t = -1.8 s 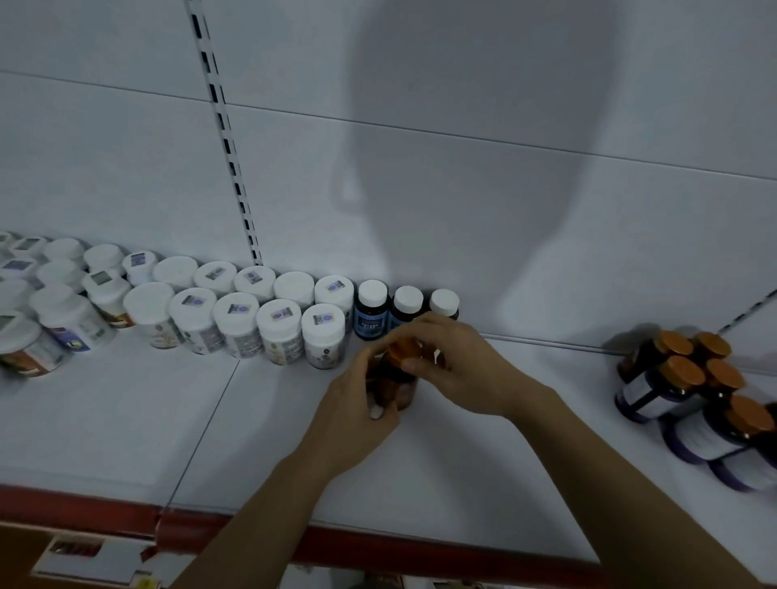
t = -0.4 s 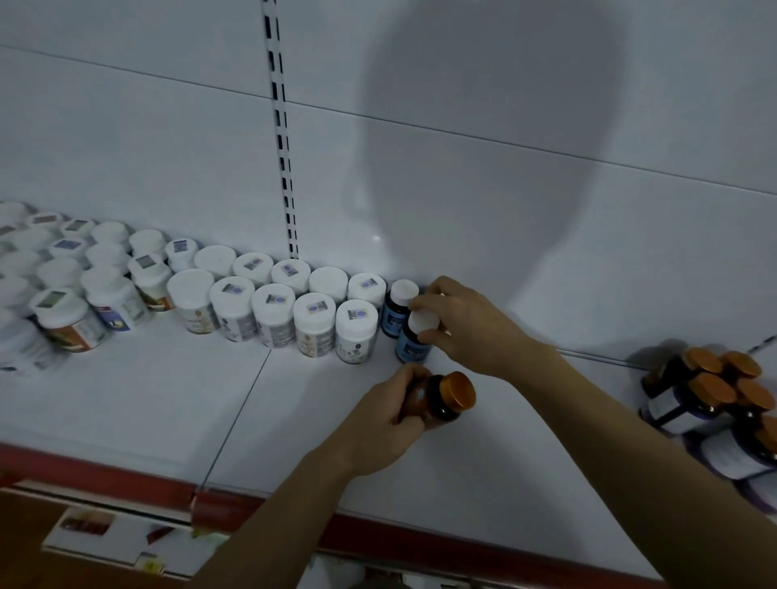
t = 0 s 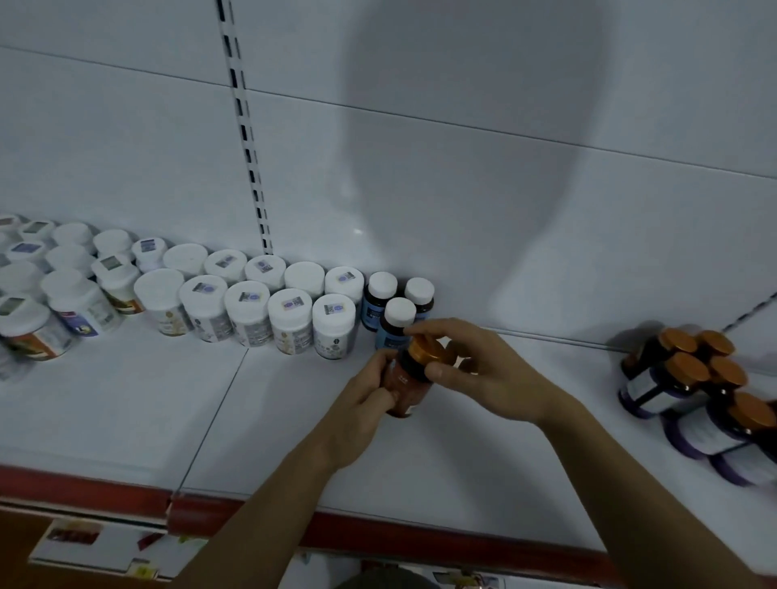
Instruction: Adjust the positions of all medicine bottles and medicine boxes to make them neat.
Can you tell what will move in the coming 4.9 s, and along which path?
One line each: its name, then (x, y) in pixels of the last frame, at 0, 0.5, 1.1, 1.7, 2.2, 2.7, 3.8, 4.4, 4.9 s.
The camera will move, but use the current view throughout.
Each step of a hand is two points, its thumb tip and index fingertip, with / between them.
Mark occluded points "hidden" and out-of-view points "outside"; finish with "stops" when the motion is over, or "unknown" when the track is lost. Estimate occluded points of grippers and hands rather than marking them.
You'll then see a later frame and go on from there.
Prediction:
short amber bottle with orange cap: (410, 375) (461, 322) (454, 326) (447, 314) stops
short amber bottle with orange cap: (710, 346) (710, 346) (710, 346) (710, 346) (710, 346) (736, 355) (506, 319) (480, 319) (484, 310)
short amber bottle with orange cap: (659, 351) (659, 351) (659, 351) (659, 351) (659, 351) (665, 342) (431, 378) (440, 388) (439, 379)
left hand: (393, 394)/(413, 371) (417, 409)/(432, 393) (417, 410)/(430, 399) (418, 410)/(430, 400) (477, 406)/(491, 399) (664, 344)/(686, 335) (429, 369)/(430, 335) (450, 397)/(455, 355) (436, 397)/(424, 352)
right hand: (427, 358)/(410, 330) (462, 311)/(466, 289) (472, 328)/(448, 307) (458, 313)/(443, 292) (555, 317)/(550, 292) (742, 350)/(723, 334) (514, 321)/(506, 290) (496, 317)/(484, 295) (479, 327)/(469, 315)

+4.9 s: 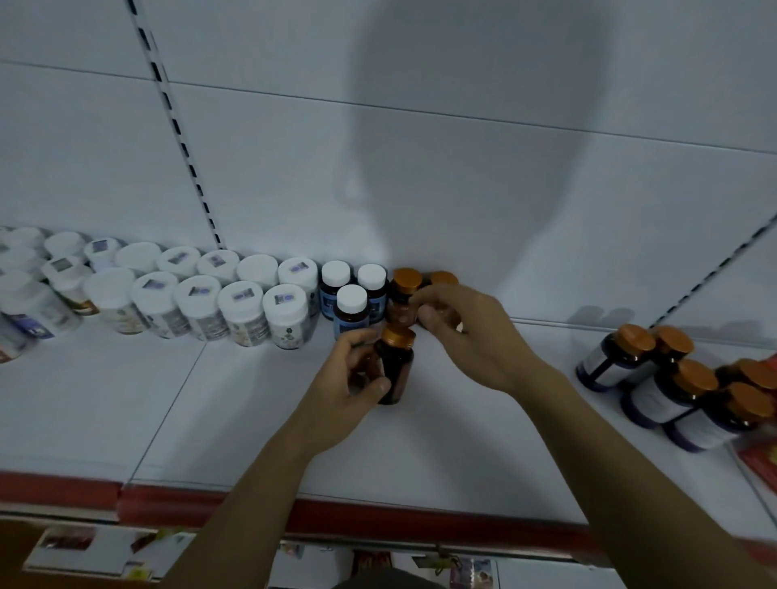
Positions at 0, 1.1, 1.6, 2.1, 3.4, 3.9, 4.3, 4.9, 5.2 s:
short amber bottle with orange cap: (392, 363) (428, 329) (422, 324) stops
red medicine box: outside outside outside outside outside outside outside (520, 303) (475, 301)
red medicine box: outside outside outside outside outside outside outside (459, 359) (444, 362)
left hand: (386, 380)/(376, 337) (397, 394)/(405, 378) (394, 398)/(402, 387) (432, 405)/(441, 387) (691, 330)/(679, 289) outside outside/(771, 229) (464, 363)/(458, 315) (451, 374)/(448, 324)
right hand: (422, 308)/(414, 297) (433, 325)/(419, 298) (425, 323)/(412, 290) (499, 337)/(498, 304) outside outside outside (528, 306)/(534, 263) (487, 306)/(481, 264)

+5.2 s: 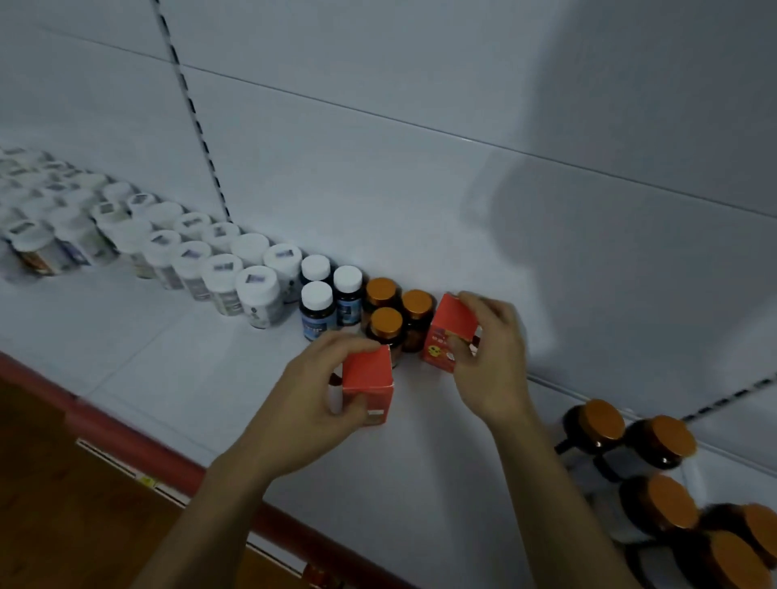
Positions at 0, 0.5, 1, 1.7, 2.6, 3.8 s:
red medicine box: (368, 384) (367, 378) (487, 368) (489, 347) (497, 334) (497, 334)
red medicine box: outside outside outside outside outside (432, 394)
red medicine box: outside outside outside outside outside (558, 362)
left hand: (365, 398)/(381, 346) (354, 398)/(361, 324) (404, 413)/(410, 383) (401, 436)/(410, 434) outside (472, 407)/(470, 350)
right hand: (456, 340)/(462, 293) (452, 333)/(470, 298) (476, 376)/(509, 319) (498, 353)/(503, 311) outside (553, 364)/(560, 316)

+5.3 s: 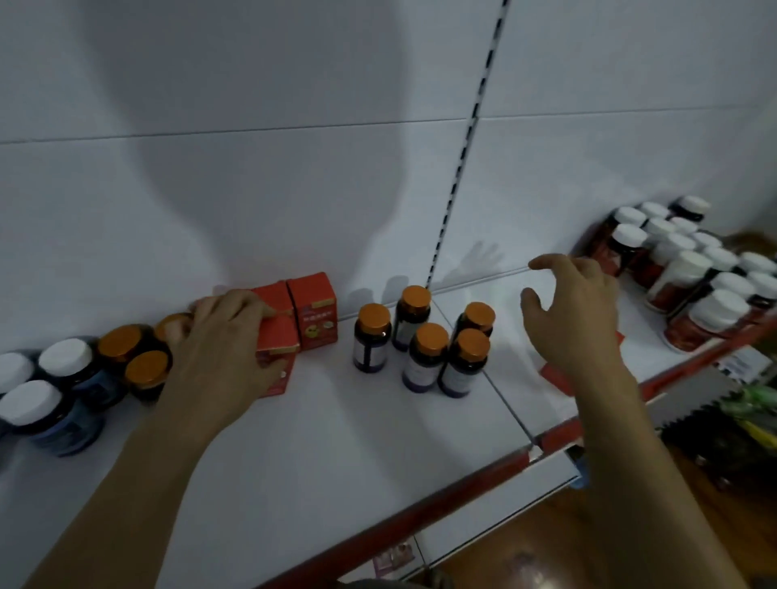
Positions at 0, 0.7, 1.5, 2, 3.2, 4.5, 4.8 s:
purple-label bottle with orange cap: (371, 338) (371, 338) (371, 338) (371, 338) (381, 335) (385, 351) (387, 350)
purple-label bottle with orange cap: (412, 317) (412, 317) (412, 317) (412, 317) (412, 291) (364, 297) (364, 301)
red medicine box: (277, 352) (274, 356) (257, 361) (269, 357) (260, 361) stops
red medicine box: (563, 375) (424, 260) (304, 349) stops
left hand: (286, 361)/(272, 316) (279, 365)/(267, 327) (260, 368)/(247, 322) (265, 375)/(260, 335) (391, 327)/(385, 303) (404, 371)/(385, 345) (405, 369)/(386, 343)
right hand: (527, 293)/(536, 264) (433, 282)/(434, 230) (300, 359)/(275, 309) (313, 353)/(299, 297) (424, 269)/(413, 261) (379, 287)/(352, 278) (385, 285)/(354, 289)

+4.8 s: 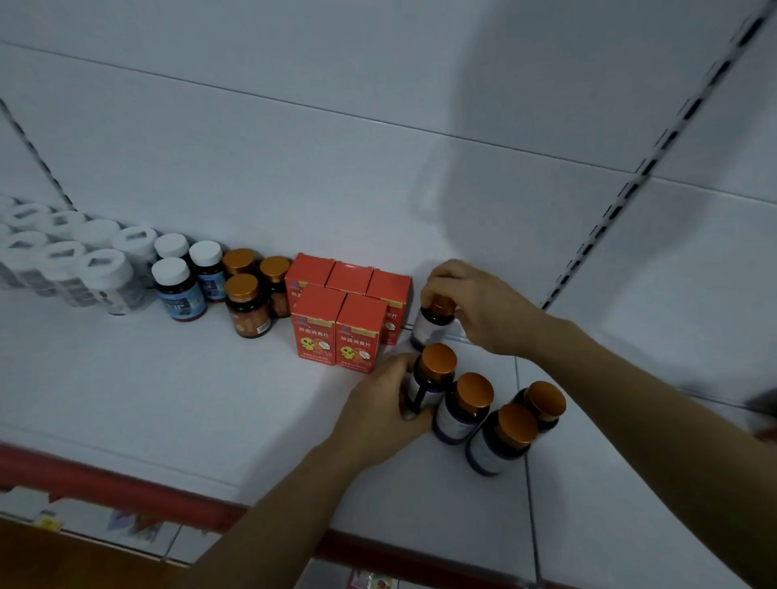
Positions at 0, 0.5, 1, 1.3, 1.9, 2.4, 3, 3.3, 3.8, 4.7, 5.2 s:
purple-label bottle with orange cap: (429, 378) (429, 379) (428, 377) (429, 377) (428, 379) (424, 379) (462, 362) (464, 360) (453, 323) (458, 319) (458, 319)
purple-label bottle with orange cap: (433, 321) (435, 322) (456, 315) (445, 315) (426, 317) stops
purple-label bottle with orange cap: (463, 408) (463, 408) (463, 408) (463, 408) (463, 408) (463, 408) (463, 408) (463, 408) (463, 408) (423, 390) (428, 388)
purple-label bottle with orange cap: (501, 440) (501, 440) (501, 440) (501, 440) (501, 440) (501, 440) (501, 440) (501, 440) (501, 440) (488, 378) (484, 376)
left hand: (436, 406)/(430, 370) (433, 406)/(429, 367) (433, 408)/(428, 368) (436, 408)/(429, 368) (435, 405)/(429, 363) (438, 403)/(429, 365) (418, 403)/(428, 382) (417, 401)/(428, 392) (416, 403)/(427, 394) (431, 417)/(441, 367) (434, 417)/(443, 365)
right hand: (461, 315)/(427, 304) (429, 327)/(424, 301) (488, 316)/(475, 298) (472, 315)/(448, 308) (425, 304)/(436, 291) (410, 353)/(429, 336) (497, 359)/(466, 349) (463, 357)/(464, 328) (467, 326)/(454, 291) (499, 342)/(495, 334) (516, 370)/(480, 351)

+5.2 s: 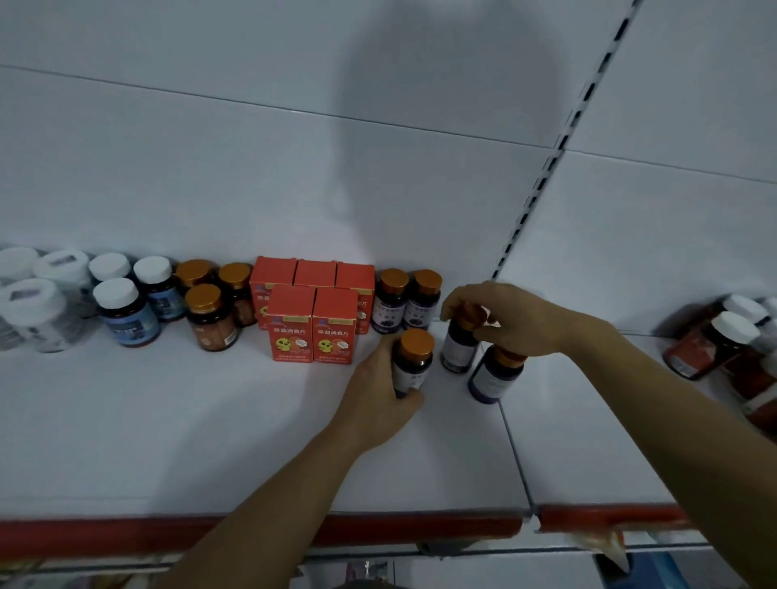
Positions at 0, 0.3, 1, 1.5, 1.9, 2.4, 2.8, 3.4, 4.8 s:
purple-label bottle with orange cap: (410, 362) (411, 362) (411, 360) (412, 359) (408, 360) (387, 378) (389, 378) (437, 367) (477, 335)
purple-label bottle with orange cap: (461, 339) (464, 337) (462, 303) (479, 294) stops
purple-label bottle with orange cap: (495, 374) (495, 374) (495, 374) (492, 356) (479, 358) (445, 337) (415, 329) (428, 310) (418, 322)
left hand: (418, 390)/(419, 340) (416, 390)/(419, 336) (417, 388)/(419, 342) (416, 387)/(421, 342) (413, 387)/(416, 335) (390, 406)/(393, 348) (394, 406)/(394, 350) (455, 393)/(422, 332) (407, 315)/(422, 306)
right hand: (483, 333)/(450, 321) (455, 323)/(459, 306) (458, 297)/(455, 269) (502, 351)/(481, 348) (500, 349)/(487, 355) (447, 338)/(432, 310) (421, 319)/(392, 293) (440, 342)/(434, 328) (461, 334)/(477, 320)

